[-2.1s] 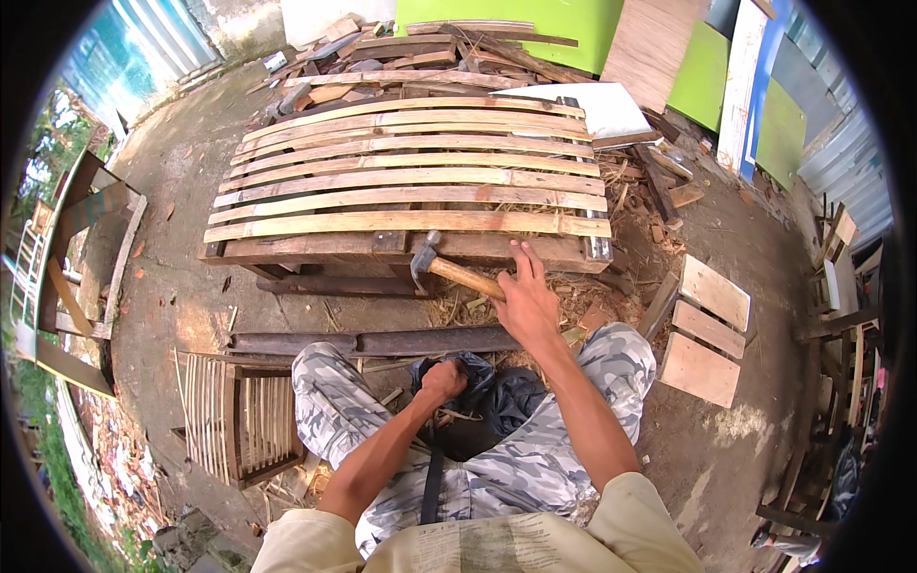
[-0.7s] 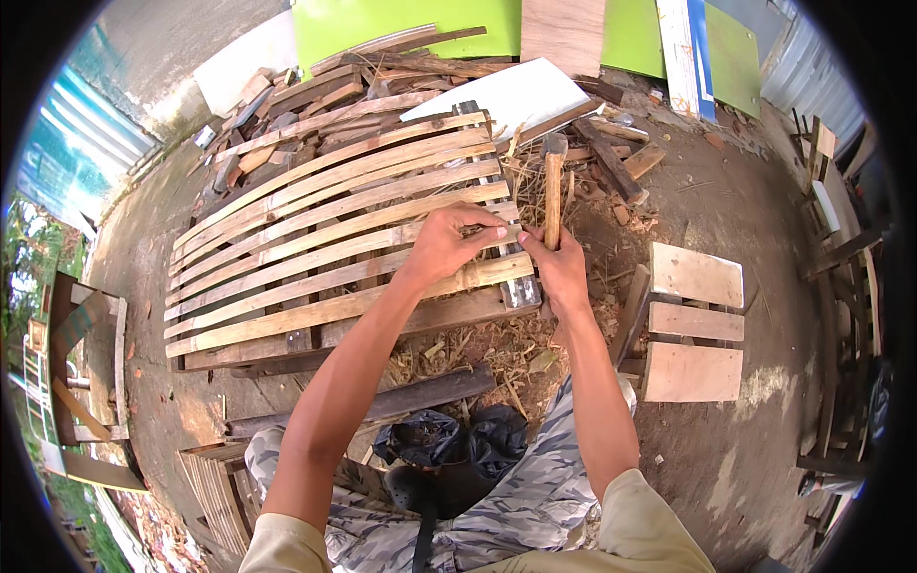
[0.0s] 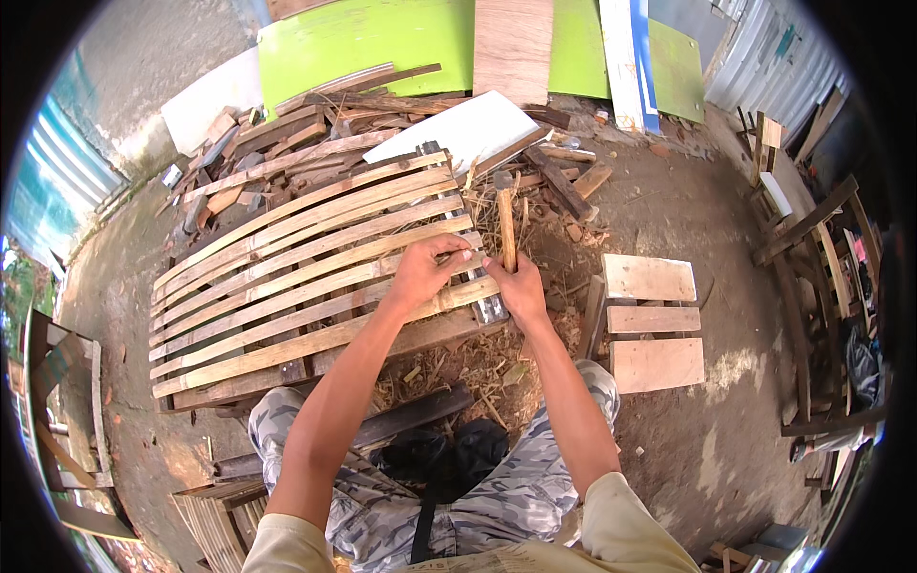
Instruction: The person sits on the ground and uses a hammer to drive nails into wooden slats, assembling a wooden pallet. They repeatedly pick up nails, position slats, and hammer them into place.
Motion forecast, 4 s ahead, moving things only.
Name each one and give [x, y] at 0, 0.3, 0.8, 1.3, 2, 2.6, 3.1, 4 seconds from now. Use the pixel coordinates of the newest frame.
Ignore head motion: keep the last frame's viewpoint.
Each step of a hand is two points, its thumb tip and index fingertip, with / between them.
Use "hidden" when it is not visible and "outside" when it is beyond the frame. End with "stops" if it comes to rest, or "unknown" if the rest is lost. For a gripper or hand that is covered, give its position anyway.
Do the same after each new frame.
claw hammer with wooden handle: [507, 225] [508, 225] [504, 230] [527, 234] [534, 251] [520, 260] [501, 263] [504, 265]
right hand: [486, 261]/[494, 269] [488, 262]/[495, 268] [490, 263]/[493, 263] [505, 259]/[501, 262] [524, 286]/[535, 286] [519, 302]/[532, 299] [509, 304]/[525, 301] [508, 309]/[523, 307]

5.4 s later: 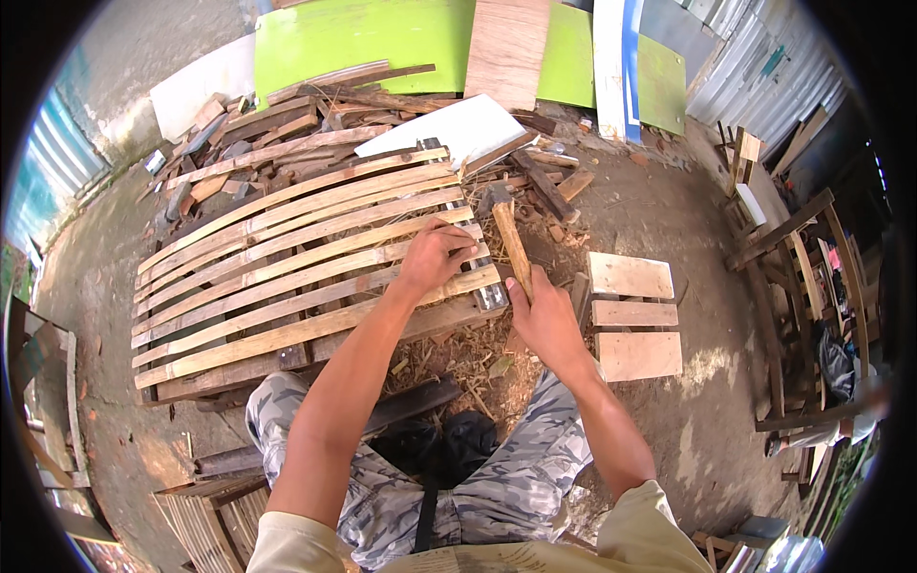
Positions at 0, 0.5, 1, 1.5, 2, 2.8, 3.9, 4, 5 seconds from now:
left hand: [476, 253]/[476, 245] [476, 254]/[477, 246] [477, 254]/[477, 247] [475, 253]/[476, 246] [475, 253]/[475, 247] [407, 231]/[397, 211] [408, 243]/[391, 217] stops

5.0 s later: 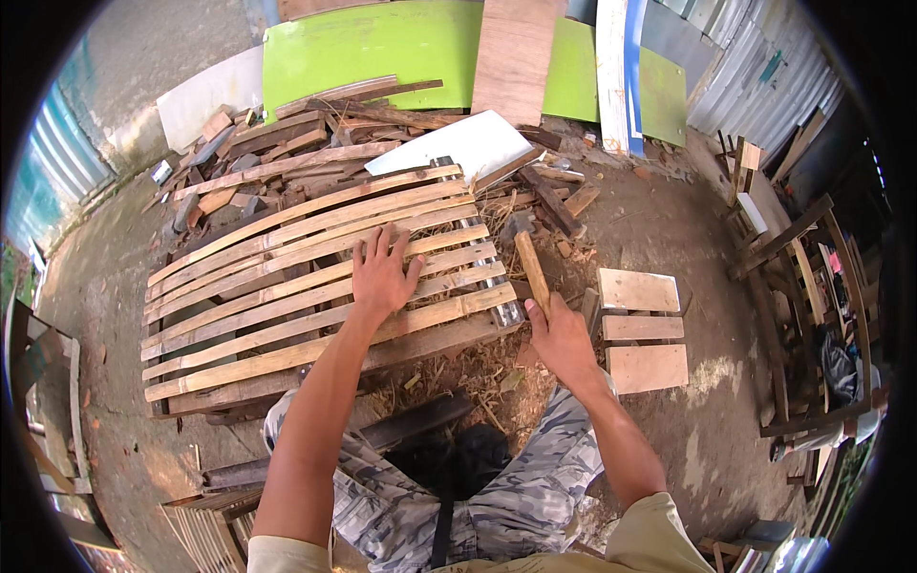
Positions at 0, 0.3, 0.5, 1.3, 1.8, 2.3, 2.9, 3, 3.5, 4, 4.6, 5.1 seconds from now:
claw hammer with wooden handle: [530, 266] [515, 288] [524, 258] [536, 250] [536, 274] [513, 282] [519, 287] [517, 280] [551, 268] [529, 318] [536, 288] [534, 331]
right hand: [532, 307]/[548, 313] [520, 313]/[536, 319] [521, 299]/[538, 308] [524, 291]/[539, 307] [526, 299]/[537, 310] [520, 315]/[535, 325] [523, 312]/[539, 324] [523, 317]/[539, 329] [539, 308]/[549, 326] [534, 341]/[551, 352] [533, 321]/[544, 340] [524, 356]/[530, 373]

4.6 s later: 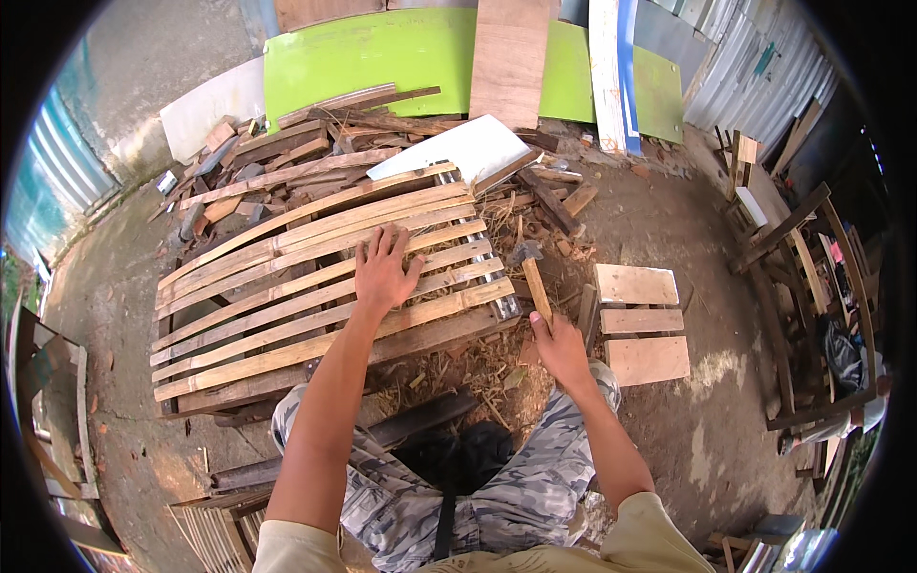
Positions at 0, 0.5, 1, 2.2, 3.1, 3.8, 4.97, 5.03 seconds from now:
claw hammer with wooden handle: [534, 284] [535, 327] [532, 325] [390, 347] [394, 337] [391, 336] [406, 332] [405, 329]
left hand: [420, 259]/[404, 230] [431, 268]/[433, 253] [431, 266]/[436, 253] [416, 449]/[411, 450] [425, 450]/[417, 452] [425, 456]/[418, 451] [320, 315]/[318, 309] [319, 312]/[316, 307]
right hand: [532, 315]/[544, 334] [525, 351]/[532, 369] [524, 347]/[529, 366] [414, 364]/[427, 352] [406, 357]/[425, 348] [403, 359]/[422, 351] [414, 355]/[433, 350] [415, 355]/[434, 350]

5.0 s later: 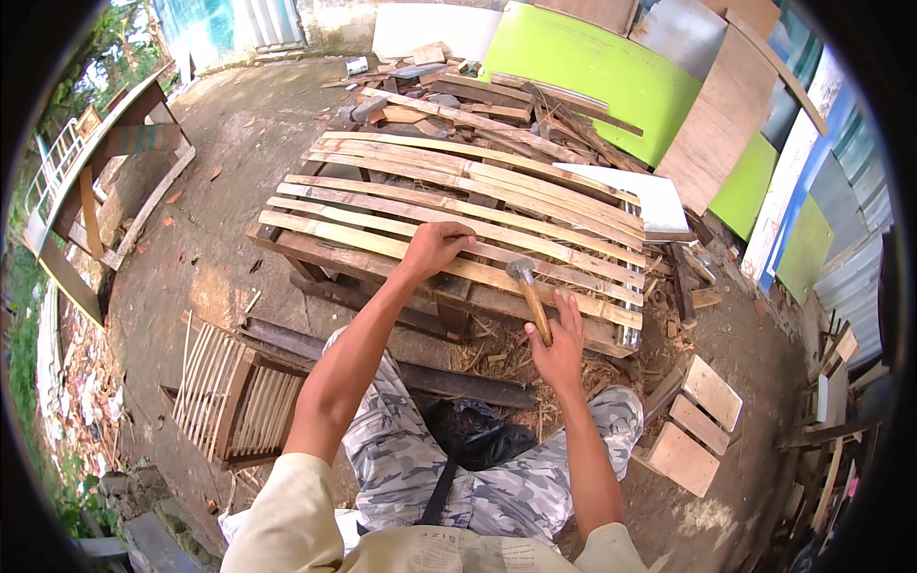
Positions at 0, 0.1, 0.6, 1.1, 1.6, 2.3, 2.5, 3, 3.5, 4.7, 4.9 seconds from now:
claw hammer with wooden handle: [533, 301] [534, 298] [534, 300] [537, 301] [532, 241] [506, 237] [505, 241] [504, 227] [500, 227] [494, 239] [494, 241]
right hand: [528, 323]/[543, 330] [529, 324]/[543, 331] [529, 323]/[543, 332] [530, 324]/[543, 333] [523, 274]/[535, 291] [504, 272]/[518, 277] [506, 275]/[520, 278] [502, 266]/[517, 275] [503, 266]/[517, 273] [498, 270]/[513, 279] [498, 272]/[514, 282]

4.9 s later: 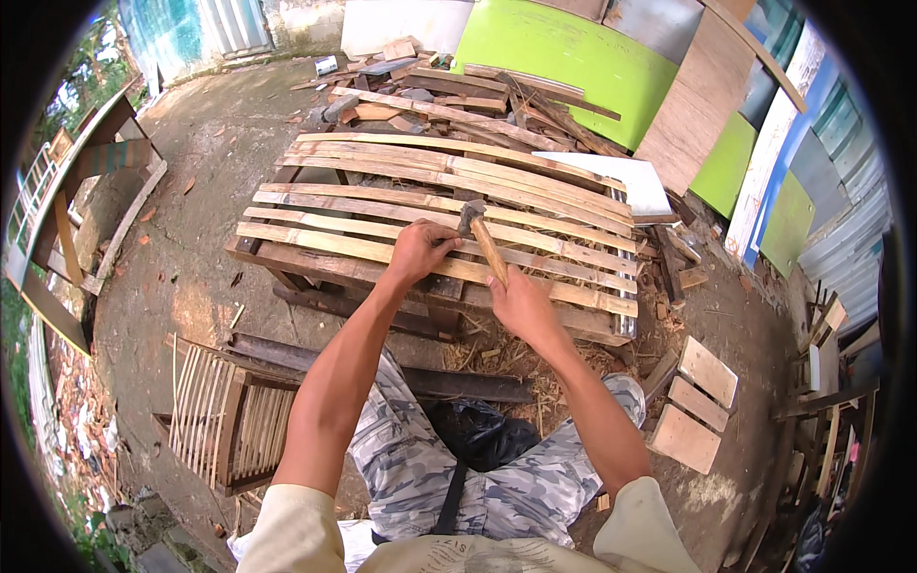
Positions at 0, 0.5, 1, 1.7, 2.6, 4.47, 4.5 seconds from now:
claw hammer with wooden handle: [486, 244] [493, 235] [509, 211] [498, 207] [512, 199] [482, 249] [481, 251]
left hand: [461, 242]/[457, 235] [437, 247]/[436, 238] [430, 250]/[435, 241] [428, 252]/[432, 242] [427, 251]/[431, 241] [426, 262]/[428, 243] [425, 265]/[425, 246]
right hand: [492, 275]/[508, 284] [495, 274]/[509, 282] [495, 260]/[508, 273] [504, 249]/[518, 262] [502, 247]/[510, 265] [484, 285]/[497, 295] [485, 283]/[500, 293]

